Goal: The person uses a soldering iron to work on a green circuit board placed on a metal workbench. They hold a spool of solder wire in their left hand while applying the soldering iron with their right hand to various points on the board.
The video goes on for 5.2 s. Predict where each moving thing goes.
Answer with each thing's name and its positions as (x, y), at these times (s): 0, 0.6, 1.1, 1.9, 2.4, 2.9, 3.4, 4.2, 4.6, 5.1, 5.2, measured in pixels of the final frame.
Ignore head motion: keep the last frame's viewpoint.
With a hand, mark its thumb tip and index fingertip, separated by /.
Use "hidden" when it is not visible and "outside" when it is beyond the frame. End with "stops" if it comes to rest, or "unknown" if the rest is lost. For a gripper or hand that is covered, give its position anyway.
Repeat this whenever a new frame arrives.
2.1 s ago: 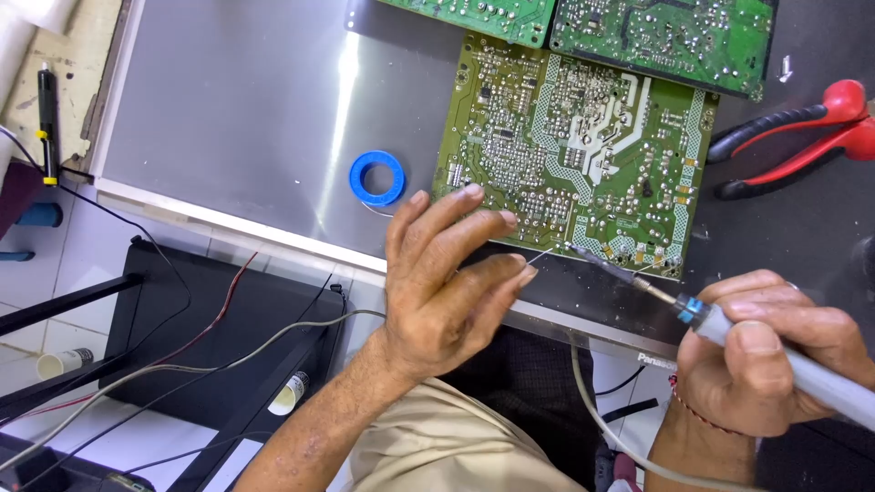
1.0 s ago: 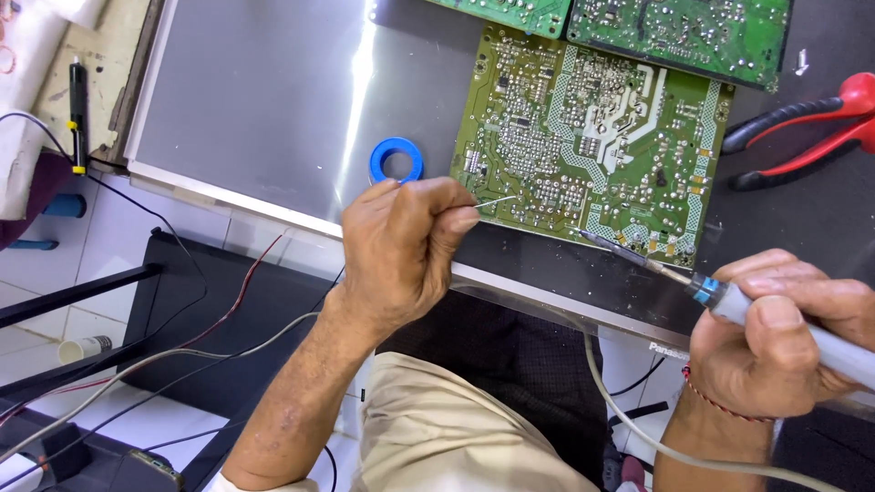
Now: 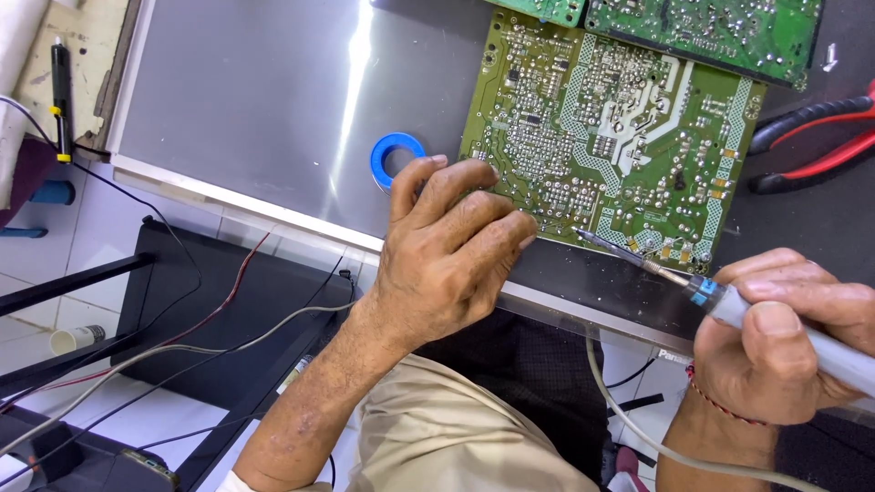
grey-handled soldering iron: (730, 306) (717, 302) (712, 302) (708, 299) (715, 302) (720, 305) (707, 308) (695, 312) (690, 310) stops
right hand: (773, 312)/(767, 304) (750, 310)/(768, 302) (744, 301)/(755, 301) (740, 302)/(752, 296) (743, 303)/(760, 302) (756, 313)/(770, 303) (740, 312)/(753, 309) (724, 305)/(733, 309) (716, 306)/(729, 304) (714, 301)/(723, 305) (726, 331)/(721, 293)

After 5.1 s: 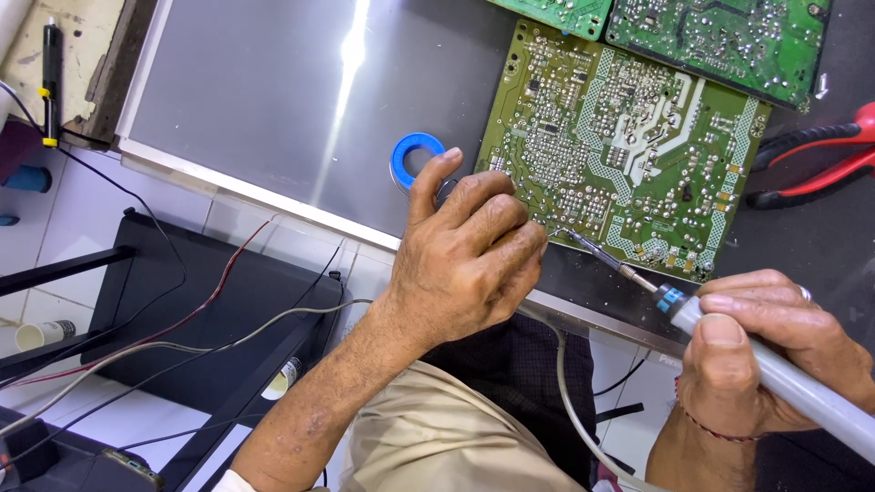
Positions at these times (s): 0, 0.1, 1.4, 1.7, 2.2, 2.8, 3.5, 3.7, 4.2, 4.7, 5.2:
grey-handled soldering iron: (690, 316) (690, 315) (693, 318) (696, 320) (748, 322) (725, 312) (696, 303) (694, 300) (695, 302) stops
strand of solder wire: (552, 234) (551, 234) (552, 235) (552, 233) (554, 222) (561, 224) (566, 226) stops
left hand: (540, 235)/(534, 238) (539, 235)/(532, 235) (541, 237)/(534, 237) (537, 235)/(533, 235) (535, 227)/(538, 220) (544, 226)/(543, 226) (544, 223)/(545, 229) (541, 222)/(545, 228) (547, 221)/(541, 231) (548, 223)/(542, 233) (555, 224)/(545, 234)
right hand: (717, 308)/(725, 312) (726, 337)/(721, 301) (718, 312)/(728, 313) (723, 315)/(732, 317) (787, 329)/(790, 327) (758, 312)/(764, 312) (723, 348)/(739, 291) (722, 292)/(731, 291) (724, 294)/(726, 294) (722, 301)/(731, 297) (730, 300)/(733, 298)

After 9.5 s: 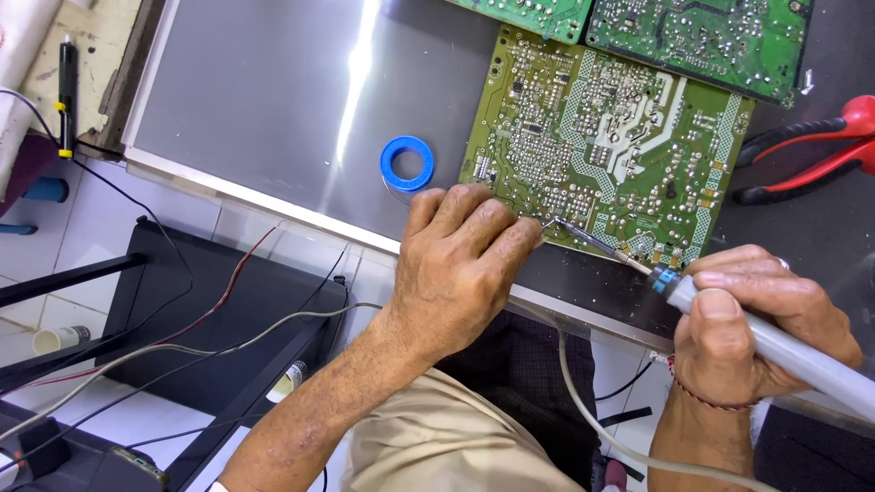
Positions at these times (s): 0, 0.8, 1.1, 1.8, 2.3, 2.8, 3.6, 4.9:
right hand: (712, 294)/(722, 288) (718, 281)/(732, 297) (724, 290)/(736, 302) (682, 308)/(695, 299) (691, 306)/(696, 301) (688, 305)/(696, 297) (685, 310)/(693, 296) (687, 310)/(689, 298)

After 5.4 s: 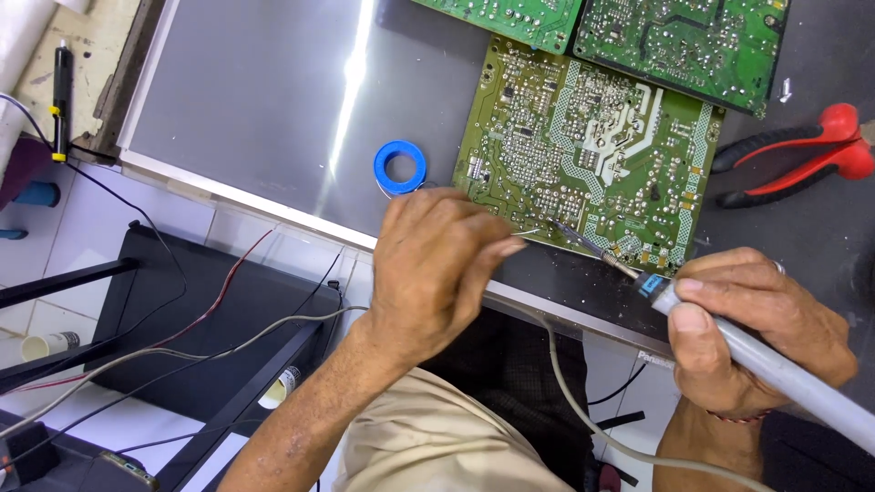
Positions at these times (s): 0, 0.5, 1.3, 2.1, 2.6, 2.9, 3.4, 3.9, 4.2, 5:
strand of solder wire: (524, 234) (510, 219) (523, 222) stops
left hand: (515, 244)/(503, 235) (495, 233)/(501, 200) (514, 222)/(499, 227) (522, 225)/(506, 233) (519, 221)/(504, 235) (520, 222)/(504, 233) (520, 219)/(504, 234) (522, 220)/(507, 232) (524, 220)/(508, 228) (516, 221)/(504, 235)
right hand: (681, 301)/(688, 288) (691, 299)/(694, 290) (709, 300)/(728, 301) (704, 307)/(716, 308) (685, 306)/(697, 303) (686, 298)/(698, 302) (689, 294)/(698, 301) (688, 294)/(697, 300) (680, 301)/(696, 302) (680, 302)/(698, 303)

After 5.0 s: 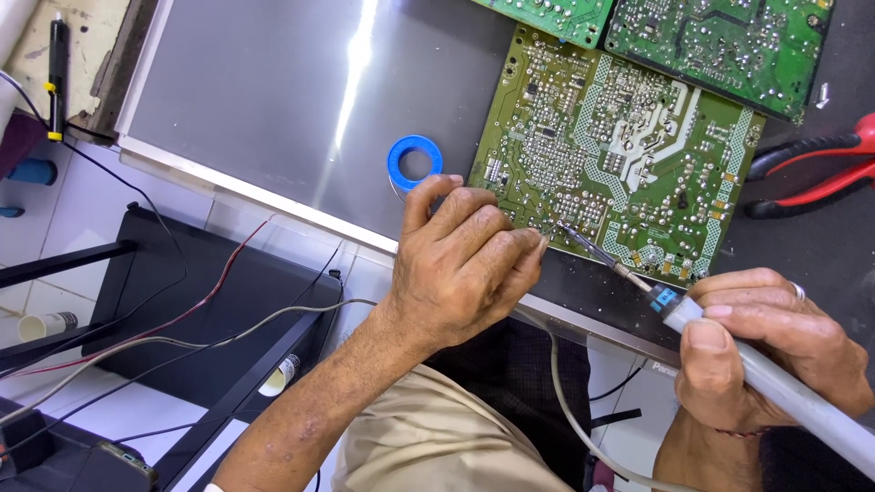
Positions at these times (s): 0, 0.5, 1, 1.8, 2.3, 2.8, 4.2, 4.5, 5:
grey-handled soldering iron: (686, 316) (697, 318) (687, 311) (745, 333) (755, 338) (726, 336) (686, 329) (678, 319) (693, 320)
strand of solder wire: (551, 232) (542, 230) (545, 232) (542, 242) (546, 241) (525, 239) (535, 226) (524, 223) (523, 226)
left hand: (538, 229)/(524, 243) (528, 228)/(515, 242) (531, 231)/(517, 246) (532, 240)/(518, 248) (544, 248)/(528, 238) (500, 249)/(500, 252) (524, 227)/(522, 221) (506, 223)/(509, 223) (502, 226)/(507, 223)
right hand: (706, 319)/(723, 320) (723, 315)/(732, 314) (706, 316)/(729, 315) (782, 343)/(798, 344) (787, 347)/(799, 352) (756, 338)/(776, 346) (709, 328)/(728, 332) (702, 319)/(720, 323) (720, 316)/(733, 331)

